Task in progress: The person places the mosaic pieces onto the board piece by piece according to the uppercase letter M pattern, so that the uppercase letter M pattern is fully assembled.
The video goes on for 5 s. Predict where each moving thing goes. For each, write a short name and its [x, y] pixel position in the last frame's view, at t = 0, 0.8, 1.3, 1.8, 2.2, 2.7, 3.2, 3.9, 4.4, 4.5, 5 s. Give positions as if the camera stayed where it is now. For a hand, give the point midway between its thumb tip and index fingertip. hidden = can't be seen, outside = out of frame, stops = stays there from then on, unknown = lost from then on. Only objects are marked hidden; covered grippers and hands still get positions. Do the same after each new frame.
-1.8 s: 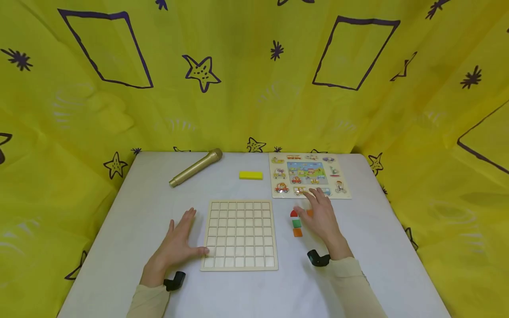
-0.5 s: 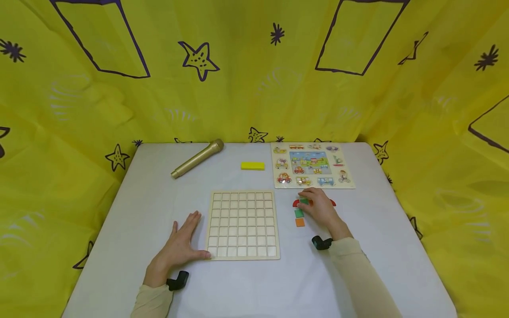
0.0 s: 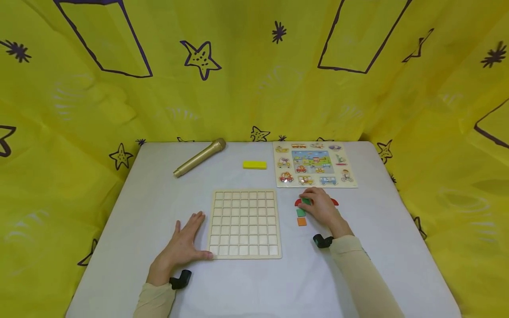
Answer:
red quarter-circle mosaic tile: [298, 202] [298, 202] [297, 202] [297, 201] [296, 200] [296, 199] [295, 199] [291, 196] [280, 195] [277, 194] [262, 197]
right hand: [303, 202] [302, 202] [302, 201] [302, 201] [302, 200] [302, 199] [301, 200] [296, 197] [286, 196] [283, 196] [268, 199]

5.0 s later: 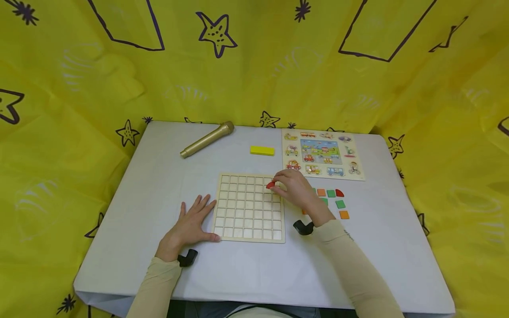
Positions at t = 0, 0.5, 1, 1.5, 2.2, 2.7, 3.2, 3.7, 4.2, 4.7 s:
red quarter-circle mosaic tile: [270, 185] [254, 189] [242, 194] [238, 195] [235, 196] stops
right hand: [275, 187] [259, 191] [247, 195] [243, 196] [240, 196] stops

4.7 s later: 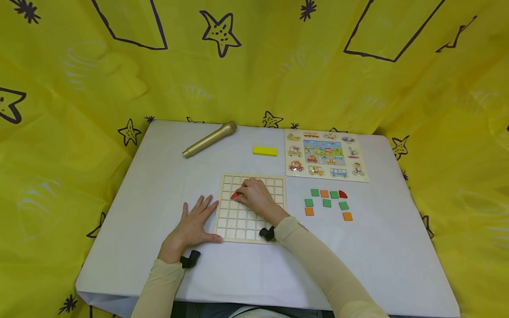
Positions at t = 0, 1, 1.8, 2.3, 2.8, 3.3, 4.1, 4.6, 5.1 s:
right hand: [238, 197] [251, 191] [285, 181] [301, 179] [318, 178] [325, 182] [322, 192] [321, 194] [317, 199]

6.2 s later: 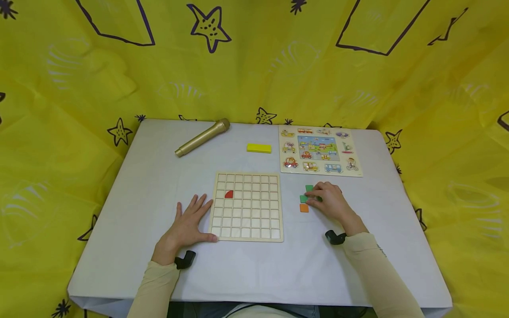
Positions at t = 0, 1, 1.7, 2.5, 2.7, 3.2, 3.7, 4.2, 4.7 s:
green square mosaic tile: [304, 199] [303, 196] [294, 190] [270, 187] [266, 188] [256, 192] [248, 194] [240, 196] [233, 200]
right hand: [310, 200] [310, 198] [300, 193] [277, 189] [273, 191] [262, 194] [254, 196] [246, 198] [238, 201]

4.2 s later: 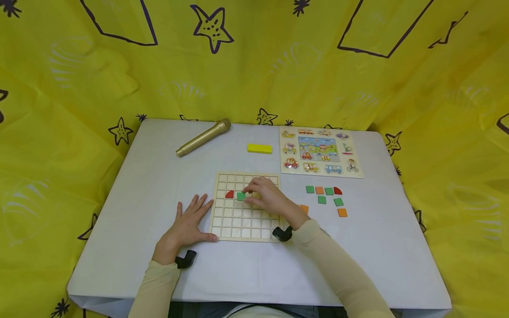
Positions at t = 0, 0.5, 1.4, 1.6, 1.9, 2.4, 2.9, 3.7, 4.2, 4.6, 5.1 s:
green square mosaic tile: [241, 196] [234, 200] [229, 203] stops
right hand: [247, 198] [239, 202] stops

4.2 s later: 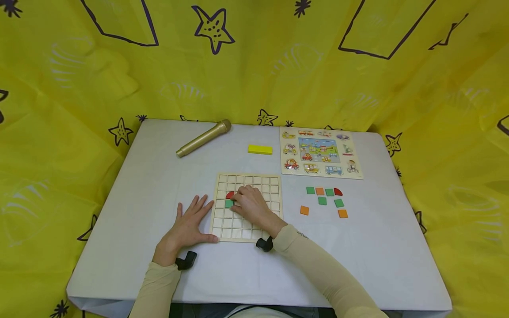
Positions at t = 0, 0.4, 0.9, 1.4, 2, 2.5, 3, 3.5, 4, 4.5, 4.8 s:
right hand: [234, 205] [234, 205] [237, 204] [246, 200] [264, 196] [277, 194] [295, 196] [307, 202] [310, 207] stops

